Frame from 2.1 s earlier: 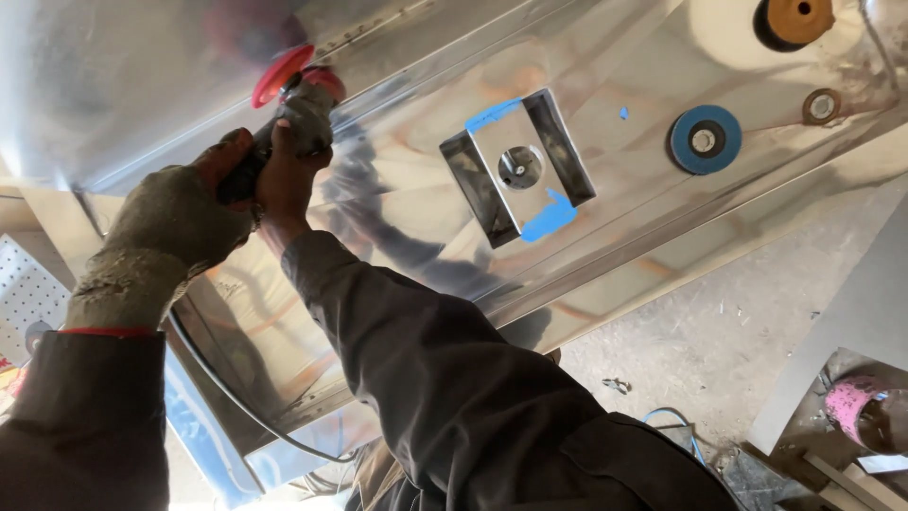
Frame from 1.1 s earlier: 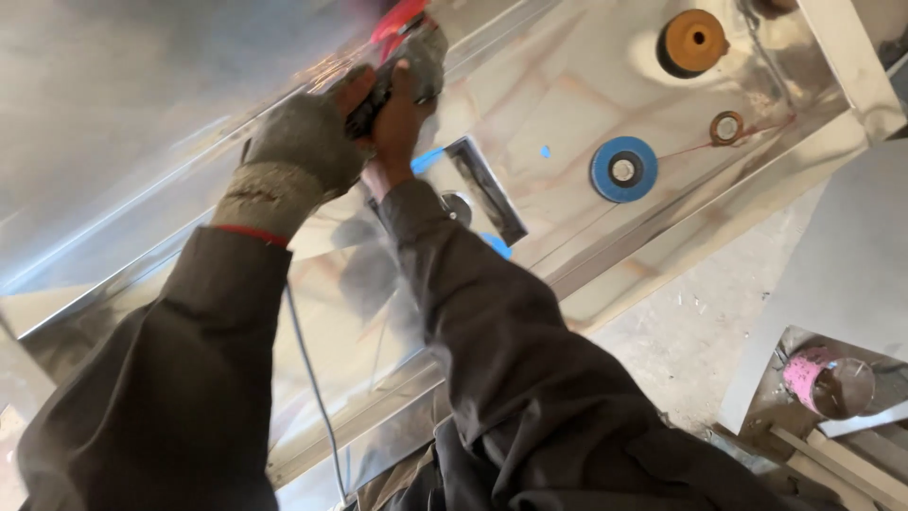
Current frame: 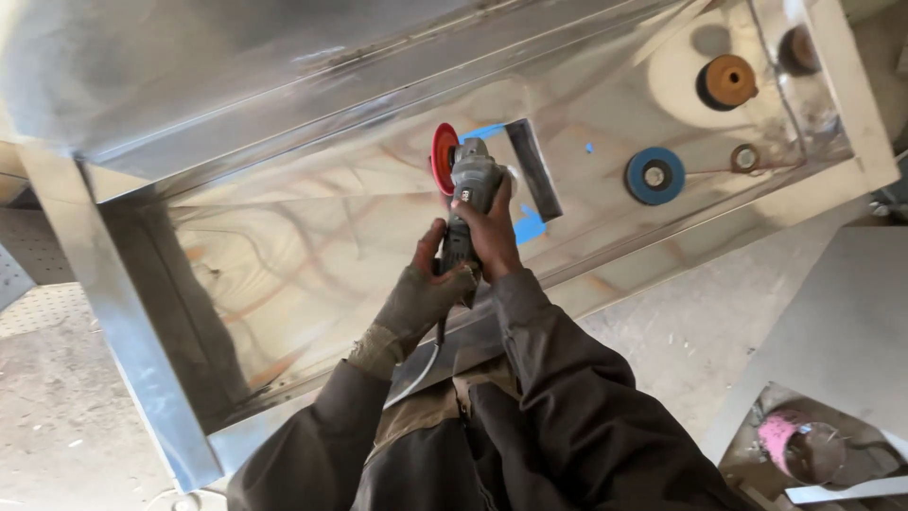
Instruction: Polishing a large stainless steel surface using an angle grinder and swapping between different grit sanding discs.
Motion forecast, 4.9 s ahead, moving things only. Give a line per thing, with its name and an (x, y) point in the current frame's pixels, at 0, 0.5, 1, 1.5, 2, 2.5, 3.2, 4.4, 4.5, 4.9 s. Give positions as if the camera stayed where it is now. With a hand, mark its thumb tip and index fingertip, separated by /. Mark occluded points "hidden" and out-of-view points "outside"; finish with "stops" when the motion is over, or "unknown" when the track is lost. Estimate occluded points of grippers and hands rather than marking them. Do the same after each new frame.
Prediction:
grey angle grinder: (467, 206) (516, 189) (488, 242) (531, 275) (565, 249) (547, 211) (541, 228) (476, 277) (476, 276) (488, 272)
red polishing disc: (444, 159) (477, 125) (458, 178) (503, 221) (532, 204) (514, 176) (509, 195) (436, 233) (437, 229) (451, 192)
left hand: (472, 272)/(443, 226) (537, 290)/(505, 214) (494, 337)/(475, 285) (521, 345)/(516, 298) (601, 336)/(560, 261) (597, 280)/(551, 230) (582, 311)/(536, 249) (480, 370)/(477, 317) (476, 370)/(478, 326) (432, 317)/(446, 291)
right hand: (439, 189)/(499, 159) (497, 174)/(538, 129) (465, 215)/(519, 177) (509, 258)/(565, 223) (548, 241)/(587, 188) (539, 214)/(545, 156) (520, 229)/(544, 169) (455, 260)/(502, 208) (457, 258)/(509, 206) (487, 260)/(496, 229)

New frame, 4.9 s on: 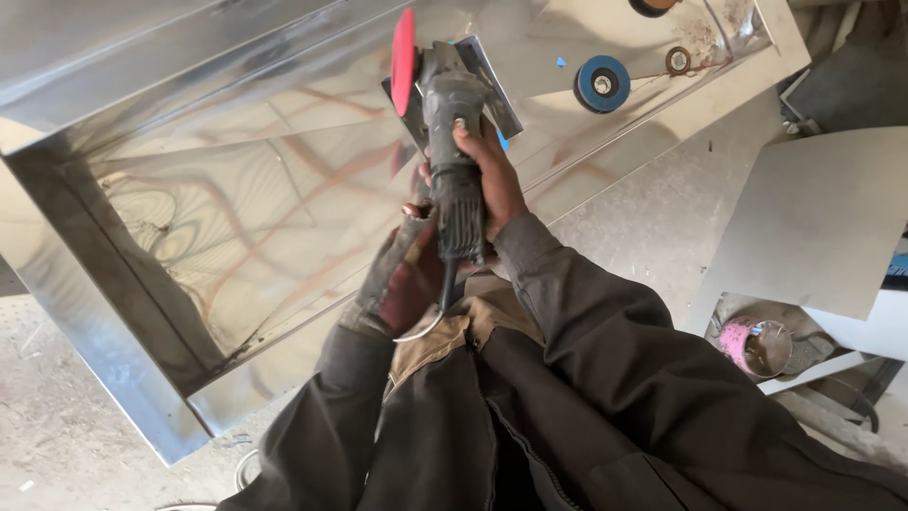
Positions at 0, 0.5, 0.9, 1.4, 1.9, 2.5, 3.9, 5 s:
grey angle grinder: (454, 149) (391, 167) (370, 183) (375, 183) (372, 187) (371, 189) (362, 183) (365, 262)
red polishing disc: (404, 61) (378, 89) (365, 116) (369, 120) (350, 133) (345, 135) (354, 123) (344, 132)
grey polishing disc with orange backing: (653, 4) (653, 4) (653, 4) (653, 4) (653, 4) outside (411, 195) (401, 184)
round metal lock nut: hidden (376, 86) (364, 114) (369, 118) (361, 123) (359, 122) (353, 121) (339, 126)
left hand: (404, 205)/(414, 184) (422, 225)/(391, 222) (394, 226)/(363, 225) (396, 225)/(365, 222) (395, 228)/(364, 220) (396, 225)/(351, 209) (385, 213)/(348, 201) (334, 241)/(355, 171)
right hand: (451, 123)/(456, 108) (370, 198)/(396, 160) (415, 242)/(412, 219) (574, 166)/(569, 151) (669, 31)/(666, 29) (637, 20)/outside (442, 184)/(443, 168) (337, 46)/(322, 16)

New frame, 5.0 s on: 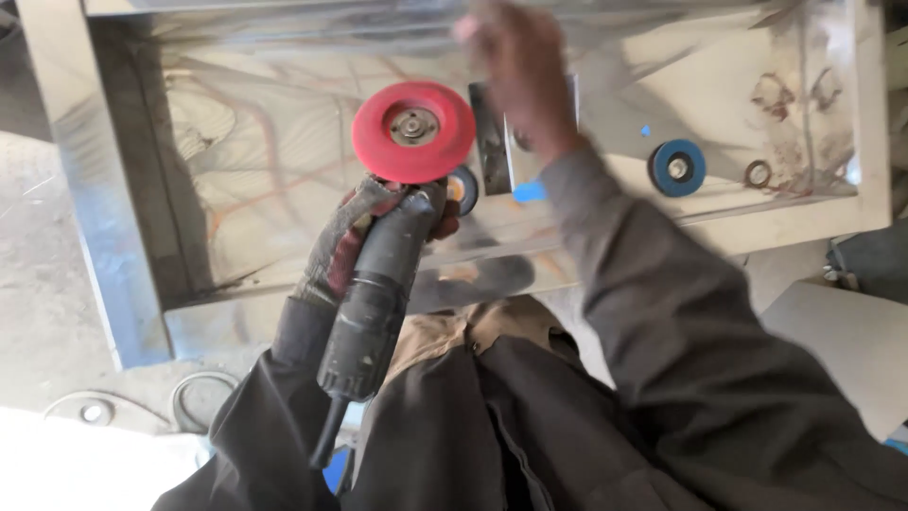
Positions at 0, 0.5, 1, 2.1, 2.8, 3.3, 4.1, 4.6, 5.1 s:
grey angle grinder: (383, 270) (396, 340) (348, 283) (364, 298) (336, 298) (303, 295) (363, 230) (380, 226) (385, 240)
red polishing disc: (413, 131) (395, 202) (372, 140) (402, 167) (454, 128) (210, 139) stops
grey polishing disc with orange backing: (454, 190) (454, 190) (454, 190) (454, 190) (454, 190) (454, 190) (401, 110) (427, 109) (433, 116)
round metal lock nut: (413, 126) (392, 133) (375, 139) (405, 167) hidden hidden hidden hidden hidden
left hand: (363, 241)/(409, 173) (380, 253)/(415, 224) (363, 229)/(383, 181) (355, 258)/(386, 194) (361, 218)/(360, 206) (280, 256)/(318, 205) (334, 193)/(384, 131) (367, 175)/(414, 122) (370, 202)/(421, 143)
right hand: (442, 45)/(439, 10) (364, 238)/(361, 174) unknown

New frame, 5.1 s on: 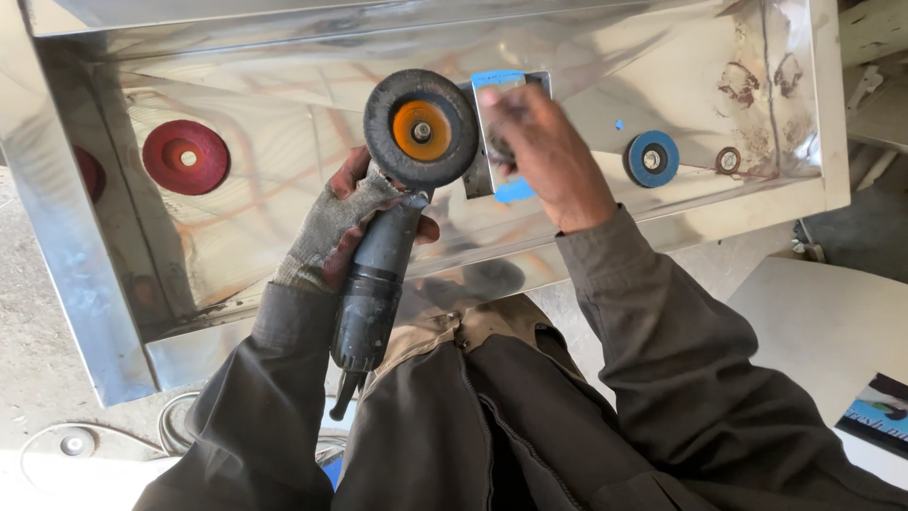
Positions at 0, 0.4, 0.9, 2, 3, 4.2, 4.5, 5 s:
grey angle grinder: (380, 255) (398, 263) (393, 270) (405, 273) (405, 284) (524, 211) (596, 210) (666, 160)
grey polishing disc with orange backing: (421, 129) (439, 130) (436, 131) (454, 132) (449, 144) (525, 66) (596, 73) (622, 81)
round metal lock nut: hidden (438, 129) (437, 133) (457, 133) (451, 150) (532, 63) (606, 73) hidden
left hand: (364, 221)/(409, 153) (379, 236)/(422, 149) (398, 212)/(421, 153) (396, 237)/(435, 156) (402, 245)/(427, 161) (527, 132)/(468, 93) (584, 157)/(563, 124) (685, 256)/(662, 208)
right hand: (485, 109)/(489, 119) (439, 128)/(444, 124) (445, 128)/(431, 130) (455, 117)/(476, 127) (487, 111)/(461, 107) unknown

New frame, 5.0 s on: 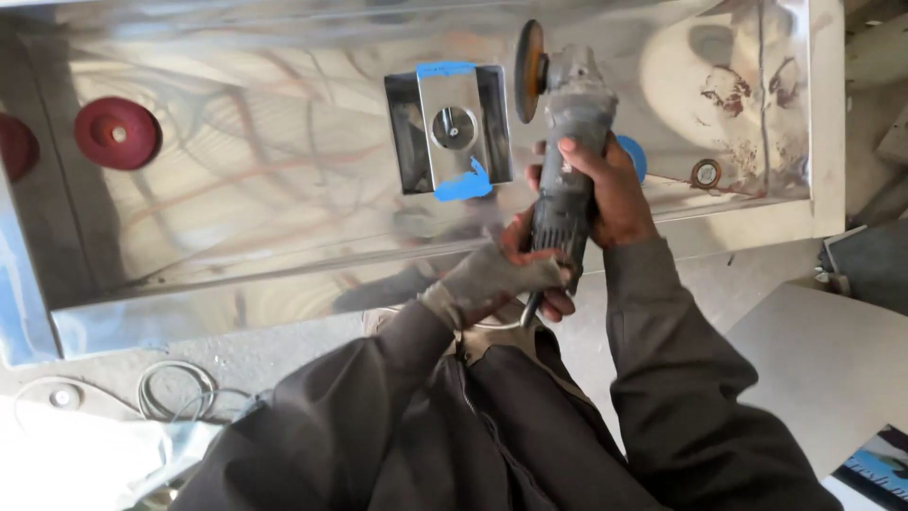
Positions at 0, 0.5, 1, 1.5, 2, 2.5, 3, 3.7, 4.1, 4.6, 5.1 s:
grey angle grinder: (570, 163) (510, 155) (496, 116) (431, 103) (459, 93) (489, 97) (448, 97) (440, 93) (467, 82) (494, 89) (416, 106)
grey polishing disc with orange backing: (531, 71) (471, 102) (464, 67) (402, 64) (427, 57) (460, 58) (418, 61) (410, 57) (435, 51) (466, 57) (392, 72)
left hand: (578, 272)/(569, 216) (539, 251)/(486, 188) (491, 166)/(471, 122) (456, 156)/(410, 118) (473, 131)/(441, 104) (493, 118)/(461, 93) (469, 128)/(446, 93) (463, 121)/(445, 87) (485, 96)/(470, 72) (504, 109)/(477, 82) (444, 143)/(409, 114)
right hand: (551, 144)/(555, 138) (490, 140)/(532, 92) (480, 112)/(529, 39) (423, 112)/(454, 41) (439, 106)/(489, 34) (472, 94)/(523, 34) (434, 100)/(478, 33) (427, 100)/(469, 31) (449, 88)/(496, 17) (476, 92)/(520, 27) (408, 116)/(445, 47)

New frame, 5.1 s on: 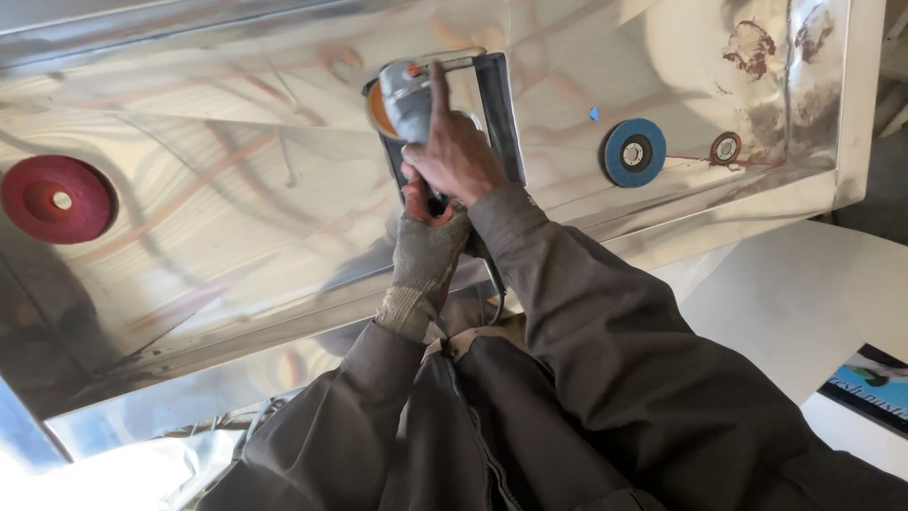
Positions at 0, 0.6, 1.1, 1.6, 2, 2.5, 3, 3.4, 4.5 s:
grey angle grinder: (421, 145) (435, 140) (409, 133) (454, 122) (453, 127) (429, 140) (513, 162) (514, 141) (494, 159)
grey polishing disc with orange backing: (389, 108) (400, 102) (373, 99) (423, 82) (418, 88) (395, 105) (472, 125) (472, 107) (446, 130)
left hand: (468, 200)/(415, 155) (476, 188)/(430, 139) (454, 194)/(421, 154) (489, 190)/(449, 140) (484, 193)/(436, 141) (471, 200)/(418, 160) (549, 209)/(488, 168) (548, 205)/(491, 160) (544, 203)/(473, 172)
right hand: (410, 149)/(444, 61) (423, 140)/(456, 52) (401, 145)/(425, 52) (444, 132)/(477, 43) (437, 133)/(475, 49) (415, 148)/(447, 62) (493, 161)/(531, 82) (492, 152)/(526, 76) (478, 164)/(494, 79)

